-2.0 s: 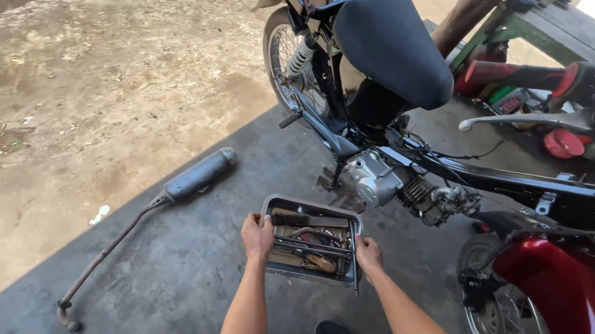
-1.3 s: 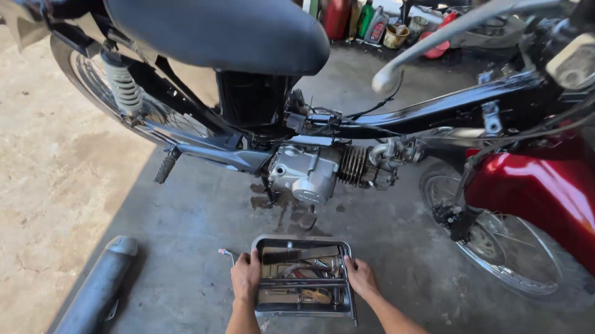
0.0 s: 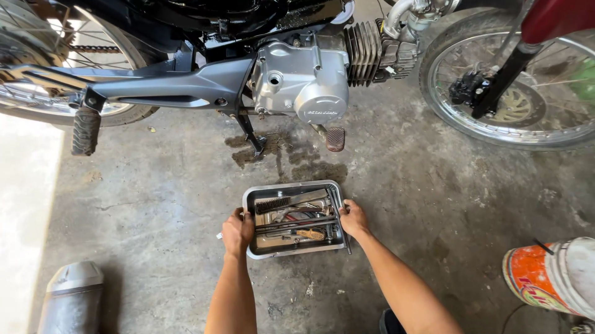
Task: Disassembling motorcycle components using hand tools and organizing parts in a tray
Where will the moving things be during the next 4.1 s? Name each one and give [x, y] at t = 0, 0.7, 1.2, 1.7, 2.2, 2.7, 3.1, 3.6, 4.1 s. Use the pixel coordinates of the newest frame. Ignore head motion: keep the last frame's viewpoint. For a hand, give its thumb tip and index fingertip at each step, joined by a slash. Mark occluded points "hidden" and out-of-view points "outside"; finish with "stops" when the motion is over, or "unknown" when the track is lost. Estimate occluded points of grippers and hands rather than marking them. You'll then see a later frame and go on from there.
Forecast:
kick-start lever with ribbed rubber grip: [294, 209] [294, 209] [294, 209] [294, 209] [294, 209] [294, 209] [294, 209] [299, 204] [316, 186]
black T-handle socket wrenches: [297, 224] [297, 224] [297, 224] [297, 224] [297, 224] [297, 224] [290, 228] [303, 243] [303, 243]
left hand: [247, 213]/[245, 211] [249, 218]/[245, 217] [248, 228]/[240, 228] [246, 247]/[241, 245] [254, 238]/[249, 243] [245, 210]/[244, 214] [236, 209]/[235, 212] [262, 191]/[262, 192] [315, 206]/[305, 224]
right hand: [340, 208]/[343, 202] [373, 198]/[371, 194] [354, 225]/[353, 223] [346, 223]/[344, 222] [345, 224]/[345, 221] [341, 201]/[337, 196] [303, 217]/[297, 211] [317, 210]/[312, 200] [315, 179]/[316, 181]

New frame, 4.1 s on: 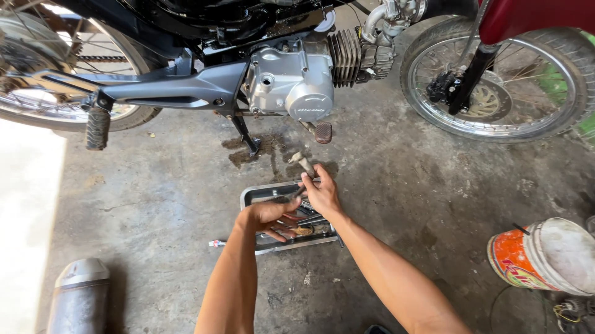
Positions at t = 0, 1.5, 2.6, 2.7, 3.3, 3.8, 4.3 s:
kick-start lever with ribbed rubber grip: [305, 181] [258, 142] [262, 163] [262, 163] [264, 167] [268, 168] [272, 167]
small metal bolt: hidden [283, 169] [282, 182] [282, 183] hidden hidden hidden
left hand: [303, 195]/[296, 215] [252, 109]/[264, 137] [263, 129]/[270, 158] [264, 130]/[270, 161] [277, 138]/[267, 167] [279, 140]/[271, 167] [282, 139]/[275, 163]
right hand: [303, 173]/[305, 175] [286, 164]/[283, 160] [284, 181]/[282, 182] [287, 183]/[283, 183] [287, 182]/[281, 173] [289, 174]/[298, 183] [291, 181]/[293, 174]

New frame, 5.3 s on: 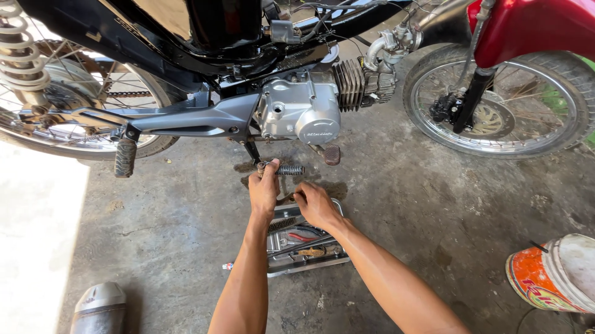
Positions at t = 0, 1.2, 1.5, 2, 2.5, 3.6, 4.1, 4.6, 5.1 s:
kick-start lever with ribbed rubber grip: [271, 186] [253, 178] [259, 178] [250, 169] [245, 157] [238, 155] stops
small metal bolt: hidden [305, 185] [302, 188] [299, 178] [295, 168] hidden hidden hidden hidden
left hand: [277, 160]/[273, 184] [236, 147]/[242, 171] [234, 147]/[243, 170] [240, 136]/[243, 154] [230, 157]/[236, 152] [230, 149]/[234, 147] stops
right hand: [296, 192]/[296, 193] [303, 183]/[296, 176] [290, 187]/[296, 193] [284, 173]/[293, 163] [288, 167]/[290, 166] [271, 153]/[271, 147] stops

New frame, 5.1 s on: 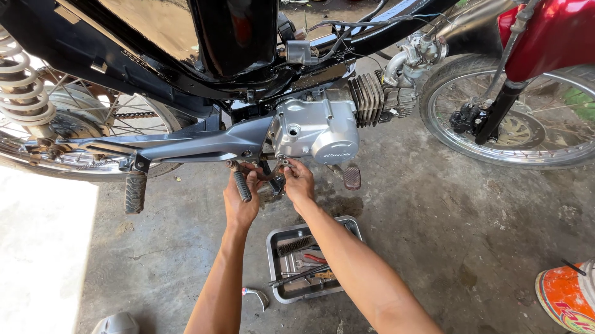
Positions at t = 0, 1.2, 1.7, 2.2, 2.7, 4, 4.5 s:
left hand: [251, 170]/[253, 168] [252, 167]/[253, 167] [268, 169]/[269, 163] [265, 168]/[266, 168] [264, 169]/[266, 170] [267, 175]/[269, 177] [267, 174]/[268, 176]

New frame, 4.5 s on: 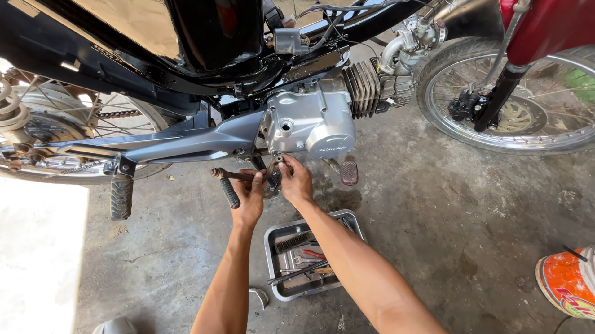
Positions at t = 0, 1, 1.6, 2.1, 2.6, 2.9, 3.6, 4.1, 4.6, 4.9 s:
small metal bolt: hidden hidden hidden hidden hidden hidden hidden hidden [295, 205] [299, 172]
right hand: [282, 167]/[278, 160] [280, 164]/[277, 157] [280, 163]/[277, 157] [279, 162]/[277, 155] [280, 162]/[276, 156] [280, 161]/[277, 155] [280, 162]/[277, 156] [281, 162]/[281, 159] [289, 194]/[289, 200] [291, 178]/[291, 176]

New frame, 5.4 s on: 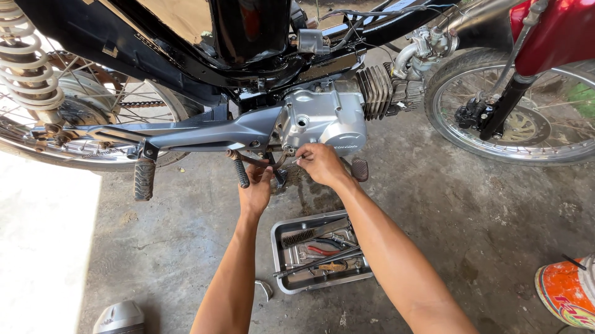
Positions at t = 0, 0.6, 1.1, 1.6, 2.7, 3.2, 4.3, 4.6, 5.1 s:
left hand: [270, 168]/[269, 160] [219, 168]/[241, 152] [245, 139]/[250, 156] [233, 141]/[254, 154] [246, 169]/[251, 143] [221, 146]/[245, 165] [222, 145]/[241, 165] [222, 144]/[241, 165] [224, 153]/[242, 172]
right hand: [301, 163]/[297, 157] [306, 165]/[298, 167] [301, 169]/[295, 170] [304, 167]/[298, 168] [295, 159]/[297, 154] [293, 160]/[294, 154] [289, 161]/[292, 154] [289, 163]/[291, 155] [288, 167]/[291, 159]

